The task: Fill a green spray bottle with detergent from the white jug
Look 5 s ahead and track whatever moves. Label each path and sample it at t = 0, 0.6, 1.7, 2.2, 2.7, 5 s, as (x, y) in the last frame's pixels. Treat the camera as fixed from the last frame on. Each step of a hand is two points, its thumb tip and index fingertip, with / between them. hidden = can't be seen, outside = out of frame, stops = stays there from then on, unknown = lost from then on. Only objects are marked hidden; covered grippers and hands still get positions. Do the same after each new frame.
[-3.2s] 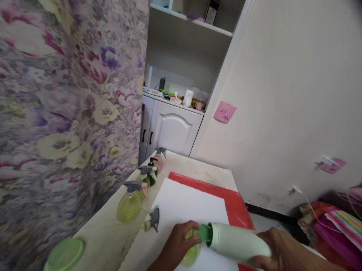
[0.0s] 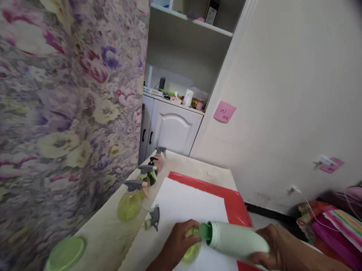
white detergent jug: (239, 242) (239, 241) (238, 241) (238, 241) (237, 247) (224, 215)
left hand: (199, 241)/(203, 233) (199, 241)/(203, 233) (199, 241)/(202, 233) (199, 240)/(203, 234) (198, 239)/(202, 233) (142, 231)/(149, 220)
right hand: (255, 260)/(265, 259) (255, 260)/(264, 260) (253, 258)/(262, 258) (253, 257)/(261, 258) (253, 265)/(257, 268) (182, 257)/(196, 227)

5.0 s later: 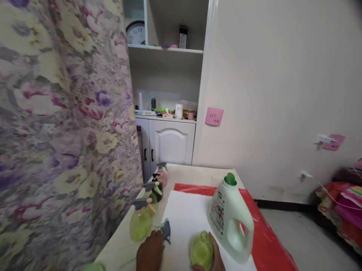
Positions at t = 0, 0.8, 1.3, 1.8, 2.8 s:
grey spray trigger head: (165, 231) (188, 216) (203, 220) (208, 218) (211, 239)
translucent green spray bottle: (201, 251) (203, 261) (204, 268) (203, 267) outside
left hand: (157, 247)/(162, 236) (189, 225)/(189, 219) (205, 234)/(201, 222) (214, 232)/(207, 221) (215, 255)/(210, 240)

